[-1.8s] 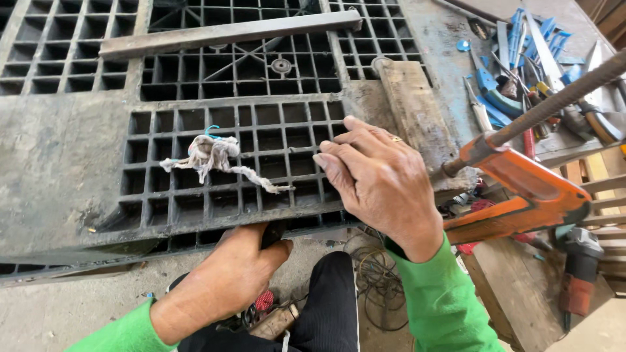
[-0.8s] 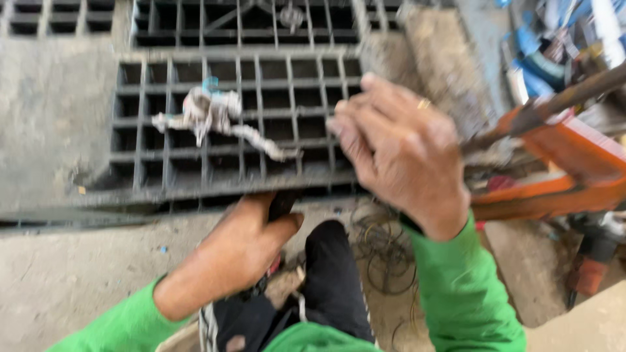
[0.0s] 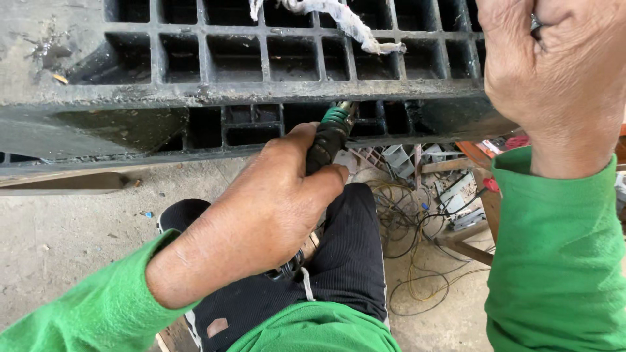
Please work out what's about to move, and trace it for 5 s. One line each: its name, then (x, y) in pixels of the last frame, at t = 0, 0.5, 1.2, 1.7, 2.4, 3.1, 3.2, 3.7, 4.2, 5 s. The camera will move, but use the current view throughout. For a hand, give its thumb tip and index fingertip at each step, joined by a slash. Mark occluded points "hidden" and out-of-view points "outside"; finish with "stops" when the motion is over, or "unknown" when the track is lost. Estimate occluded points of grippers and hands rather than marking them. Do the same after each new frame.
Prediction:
black and green soldering iron: (325, 147) (344, 134) (343, 135) (348, 128) (353, 116) (341, 118) (340, 118) (337, 116) (335, 122) (326, 138)
left hand: (340, 187)/(329, 190) (339, 193)/(345, 173) (354, 191)/(346, 178) (342, 188)/(341, 181) (351, 172)/(348, 158) (335, 165)/(332, 165) (318, 172)/(331, 160) (318, 175)/(323, 162) (338, 167)/(324, 161) (328, 177)/(318, 174)
right hand: (508, 11)/(520, 45) (508, 7)/(511, 34) (512, 1)/(517, 32) (505, 1)/(502, 18) outside outside outside outside/(480, 0) outside outside

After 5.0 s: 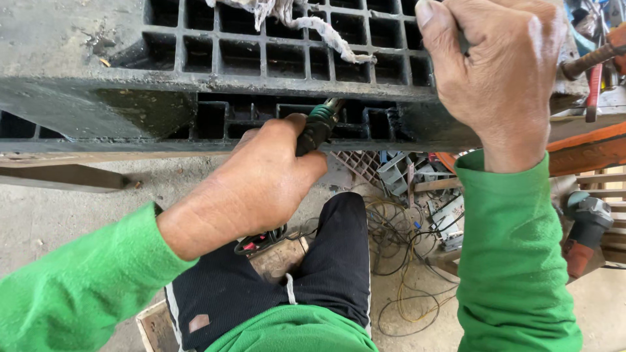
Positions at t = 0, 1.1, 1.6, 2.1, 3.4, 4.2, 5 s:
left hand: (311, 171)/(304, 169) (350, 166)/(333, 160) (352, 163)/(335, 158) (351, 164)/(335, 160) (346, 165)/(331, 164) (342, 165)/(328, 166) (327, 161)/(312, 144)
right hand: (436, 19)/(439, 32) (438, 48)/(446, 58) (441, 49)/(442, 56) (443, 46)/(435, 46) (442, 46)/(437, 50) (442, 49)/(441, 52) (457, 23)/(452, 34)

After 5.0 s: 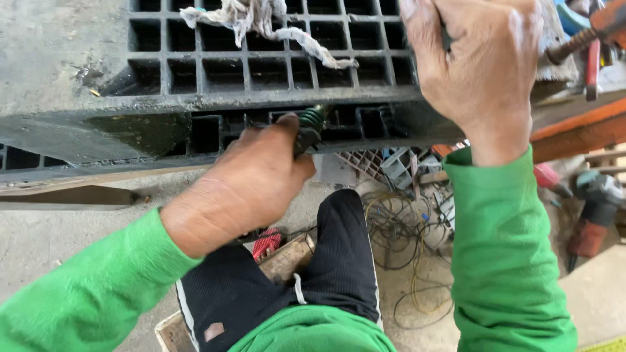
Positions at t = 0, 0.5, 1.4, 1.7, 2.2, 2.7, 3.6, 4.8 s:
black and green soldering iron: (305, 139) (284, 153) (321, 125) (329, 125) (328, 126) (327, 127) (330, 123) (325, 129)
left hand: (312, 163)/(297, 147) (285, 176)/(279, 174) (303, 169)/(292, 172) (309, 168)/(294, 166) (307, 170)/(293, 167) (305, 166)/(293, 164) (317, 169)/(296, 170) (312, 179)/(305, 177)
right hand: (429, 15)/(426, 26) (426, 12)/(414, 26) (434, 19)/(438, 42) (429, 25)/(454, 53) (432, 30)/(454, 57) (434, 30)/(451, 54) (426, 10)/(431, 36) (430, 35)/(438, 44)

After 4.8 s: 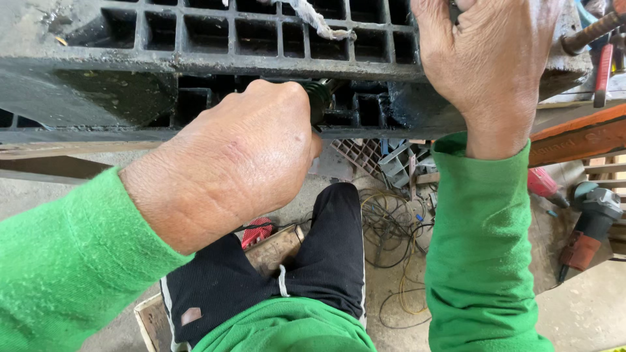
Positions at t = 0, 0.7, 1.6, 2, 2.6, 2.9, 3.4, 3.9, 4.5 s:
black and green soldering iron: (316, 105) (314, 103) (312, 107) (308, 106) (296, 132) (306, 132) (313, 110) (309, 111) (314, 114)
left hand: (299, 159)/(293, 156) (306, 146)/(279, 146) (303, 147)/(280, 148) (293, 151)/(271, 156) (282, 176)/(292, 157) (299, 175)/(299, 161) (307, 149)/(276, 148) (309, 154)/(281, 150) (303, 161)/(286, 159)
right hand: (435, 3)/(442, 15) (451, 18)/(461, 43) outside/(438, 3) outside outside outside/(447, 3) (445, 6)/(446, 25) (445, 7)/(451, 29) (447, 12)/(448, 27)

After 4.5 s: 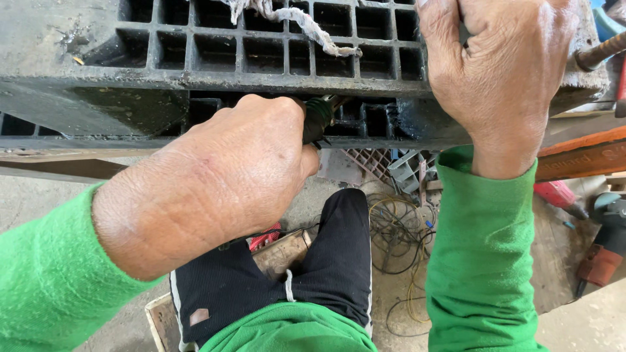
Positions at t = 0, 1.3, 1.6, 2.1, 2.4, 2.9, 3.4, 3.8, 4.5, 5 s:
black and green soldering iron: (313, 124) (316, 126) (313, 127) (314, 126) (315, 126) (290, 154) (299, 153) (321, 147) (349, 130) (347, 135)
left hand: (300, 171)/(284, 168) (312, 169)/(283, 168) (309, 166)/(276, 168) (312, 165)/(279, 169) (309, 168)/(279, 170) (292, 194)/(291, 187) (300, 196)/(299, 183) (308, 205)/(302, 186) (356, 183)/(351, 168) (347, 183)/(345, 168)
right hand: (452, 19)/(454, 34) (446, 25)/(462, 42) (446, 28)/(461, 48) (442, 25)/(456, 43) (445, 19)/(462, 43) (450, 18)/(460, 41) (444, 18)/(456, 35) (459, 15)/(458, 28) (435, 22)/(437, 32) (438, 22)/(436, 30)

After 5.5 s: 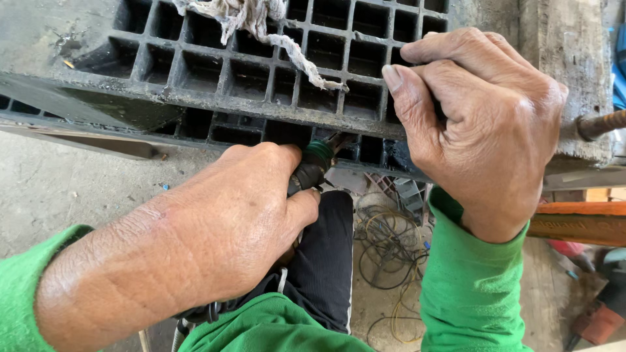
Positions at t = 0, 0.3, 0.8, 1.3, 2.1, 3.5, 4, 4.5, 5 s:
black and green soldering iron: (308, 173) (301, 172) (301, 168) (306, 170) (287, 180) (314, 178) (324, 180) (337, 178) (330, 181)
left hand: (301, 224)/(292, 216) (294, 222)/(284, 214) (286, 218)/(270, 218) (288, 241)/(286, 215) (286, 226)/(282, 212) (294, 234)/(283, 213) (309, 237)/(297, 229) (331, 220)/(291, 225) (327, 228)/(294, 233)
right hand: (409, 75)/(411, 80) (408, 72)/(409, 80) (404, 70)/(405, 79) (412, 67)/(412, 79) (419, 63)/(432, 88) (419, 61)/(430, 87) (428, 67)/(439, 94) (421, 73)/(424, 94) (414, 78)/(420, 95)

